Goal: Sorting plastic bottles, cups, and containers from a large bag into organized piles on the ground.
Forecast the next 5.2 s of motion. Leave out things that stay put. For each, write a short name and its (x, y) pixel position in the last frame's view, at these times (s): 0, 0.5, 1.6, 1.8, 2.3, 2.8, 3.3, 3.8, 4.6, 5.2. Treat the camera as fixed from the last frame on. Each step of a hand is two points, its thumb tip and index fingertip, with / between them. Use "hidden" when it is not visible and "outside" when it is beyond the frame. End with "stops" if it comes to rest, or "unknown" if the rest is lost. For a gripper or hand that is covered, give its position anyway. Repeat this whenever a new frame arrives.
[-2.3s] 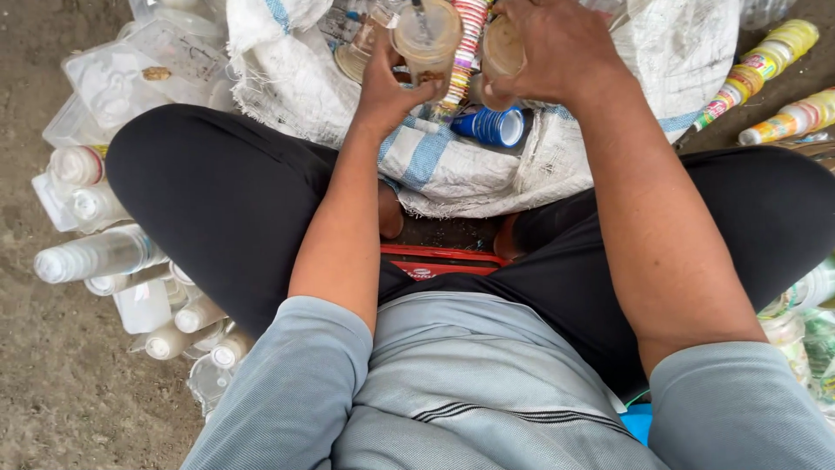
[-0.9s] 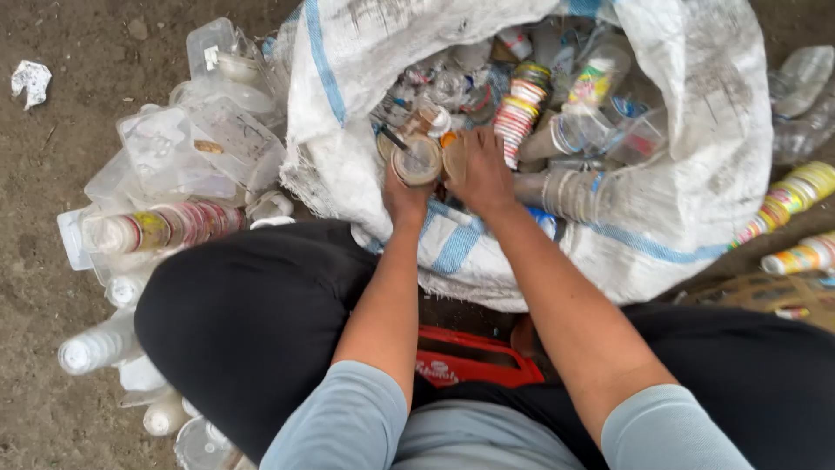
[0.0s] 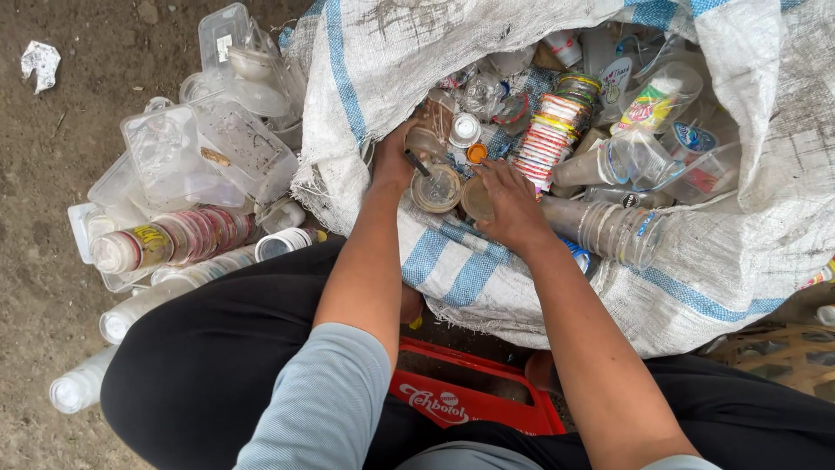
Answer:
brown cup with red print: (479, 200) (500, 204) stops
clear cup with brown label: (424, 141) (425, 91) (637, 240) (626, 238) (651, 227) (610, 224) (616, 198) (616, 194) (633, 259) (597, 234)
left hand: (426, 153)/(417, 122) (403, 99)/(398, 97) (659, 291)/(655, 212) (658, 282)/(643, 199) (657, 255)/(644, 182) (605, 266)/(628, 173) (627, 218)/(609, 138) (575, 159)/(612, 114) (632, 299)/(680, 212) (635, 312)/(642, 185)
right hand: (480, 227)/(475, 168) (500, 203)/(501, 146) (673, 236)/(659, 217) (647, 248)/(626, 244) (621, 264)/(642, 264) (614, 298)/(629, 303) (631, 257)/(644, 273) (666, 260)/(658, 268) (620, 297)/(624, 309) (727, 299)/(710, 313)

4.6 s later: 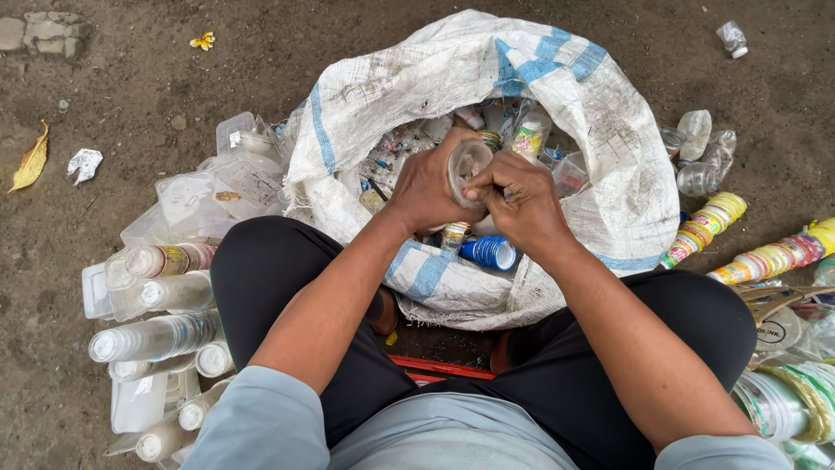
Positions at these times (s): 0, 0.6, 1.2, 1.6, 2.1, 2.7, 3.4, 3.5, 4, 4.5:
clear cup with brown label: (468, 172) (445, 158) (461, 176) (463, 190) (468, 200) (452, 207) (450, 188) (442, 194) (442, 218) (457, 158)
left hand: (486, 210)/(482, 146) (476, 198)/(459, 133) (480, 227)/(471, 157) (483, 234)/(478, 172) (486, 244)/(481, 181) (460, 250)/(459, 195) (469, 211)/(466, 179) (463, 203)/(462, 181) (462, 194)/(461, 176) (450, 172)/(445, 135)
right hand: (466, 190)/(468, 194) (506, 172)/(504, 183) (473, 171)/(478, 150) (480, 170)/(480, 170) (469, 176)/(472, 167) (511, 156)/(506, 175) (487, 179)/(482, 189) (485, 215)/(483, 226) (482, 203)/(474, 210) (506, 193)/(502, 196)

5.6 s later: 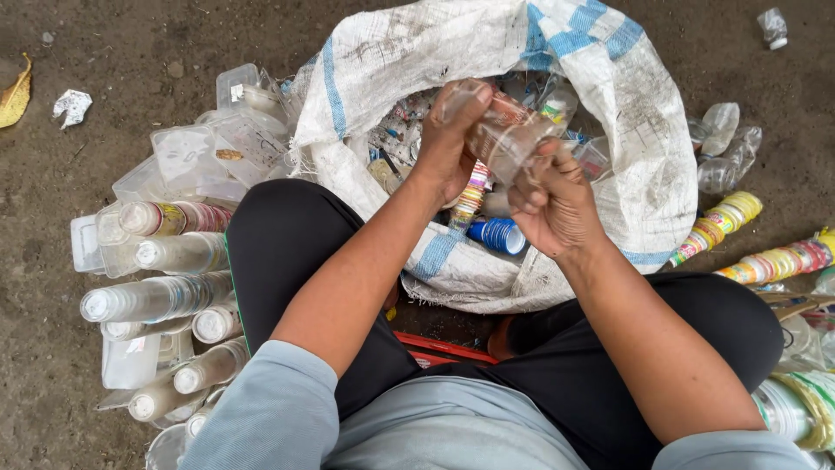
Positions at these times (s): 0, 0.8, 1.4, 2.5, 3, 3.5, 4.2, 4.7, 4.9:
clear cup with brown label: (502, 131) (469, 131) (468, 138) (460, 132) (477, 145) (475, 145) (460, 130) (417, 83) (424, 89)
stack of clear plastic cups: (497, 204) (497, 204) (497, 204) (497, 204) (520, 202) (510, 198) (516, 153) (447, 131) (451, 142)
left hand: (486, 98)/(483, 89) (488, 112)/(428, 82) (478, 119)/(433, 83) (442, 88)/(442, 90) (463, 109)/(447, 109) (470, 120)/(432, 121) (451, 105)/(428, 98) (461, 65)/(407, 84) (480, 75)/(427, 79)
right hand: (528, 168)/(537, 162) (476, 220)/(451, 221) (487, 199)/(475, 198) (605, 153)/(591, 143) (540, 193)/(571, 224) (502, 211)/(526, 209) (578, 168)/(599, 135) (468, 158)/(496, 136) (467, 162)/(496, 138)

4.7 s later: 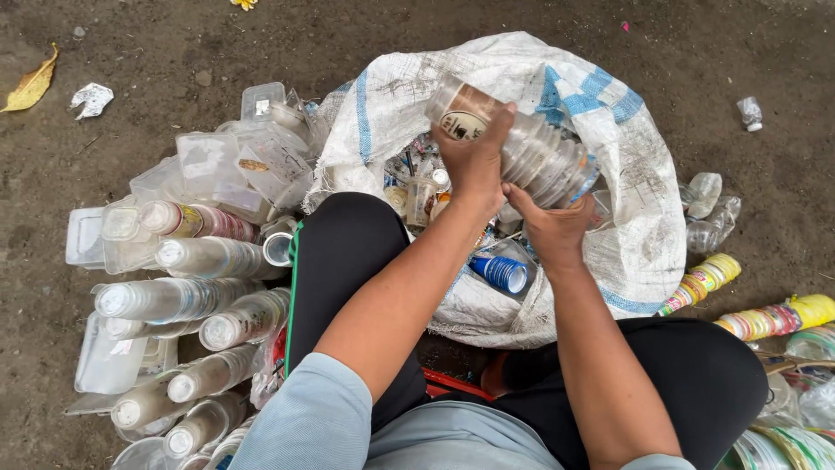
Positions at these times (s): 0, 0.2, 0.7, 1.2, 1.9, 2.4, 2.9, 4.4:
clear cup with brown label: (465, 112) (472, 118) (477, 110) (464, 123) (494, 143) (512, 213) (497, 255) (497, 255)
stack of clear plastic cups: (544, 158) (550, 168) (557, 155) (544, 149) (554, 192) (559, 225) (548, 248) (548, 248)
left hand: (520, 102)/(452, 112) (538, 114)/(474, 110) (543, 116)/(496, 113) (494, 108)/(464, 124) (538, 150)/(481, 143) (490, 155)/(459, 159) (483, 180)/(460, 163) (439, 274)/(427, 276)
right hand: (505, 186)/(534, 169) (505, 190)/(535, 171) (508, 177)/(531, 163) (567, 175)/(571, 172) (559, 180)/(559, 177) (579, 227)/(585, 221) (562, 242)/(589, 246) (474, 271)/(477, 263)

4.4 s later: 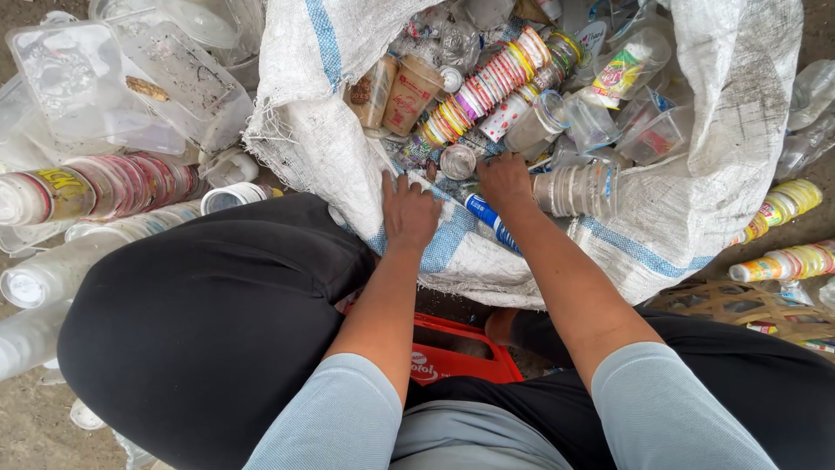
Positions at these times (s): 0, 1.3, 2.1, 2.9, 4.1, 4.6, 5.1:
bunch of colorful lid scraps and straws: hidden hidden hidden hidden (543, 161) (578, 168) (376, 126)
left hand: (441, 201)/(424, 201) (442, 212)/(443, 212) (450, 206)/(443, 181) (442, 201)/(441, 182) (356, 51)/(361, 42) (168, 152)/(167, 111) (177, 386)/(108, 382)
right hand: (482, 179)/(486, 165) (511, 173)/(515, 166) (502, 188)/(474, 175) (521, 173)/(516, 170) (549, 132)/(547, 152) (599, 119)/(593, 158) outside/(485, 9)

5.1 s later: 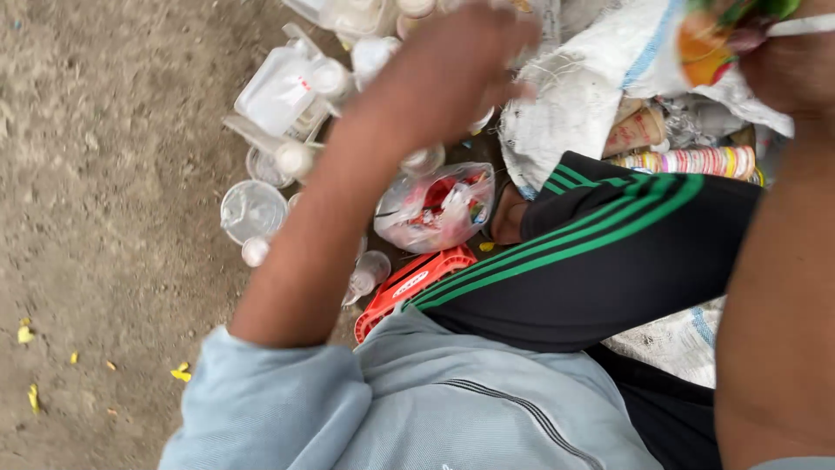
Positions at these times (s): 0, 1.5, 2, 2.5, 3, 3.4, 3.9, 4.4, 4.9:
bunch of colorful lid scraps and straws: (724, 39) (441, 219) (445, 219) (444, 217) (442, 230) (441, 229) (452, 215) hidden hidden
small translucent plastic bag: (434, 208) (440, 209) (451, 209) (449, 207) (459, 209) (457, 207) (462, 207) (464, 192) (548, 298)
left hand: (524, 88)/(519, 51) (399, 210)/(397, 180) (398, 207)/(395, 183) (400, 206)/(401, 185) (405, 203)/(405, 182) (404, 201)/(403, 181) (410, 207)/(411, 183) (445, 203)/(450, 181) (737, 122)/(799, 71)
right hand: outside (426, 195)/(442, 212) (457, 222)/(452, 213) (464, 256)/(450, 206) (463, 227)/(463, 221) (463, 236)/(458, 213) (462, 206)/(467, 210) (458, 220)/(448, 208) outside

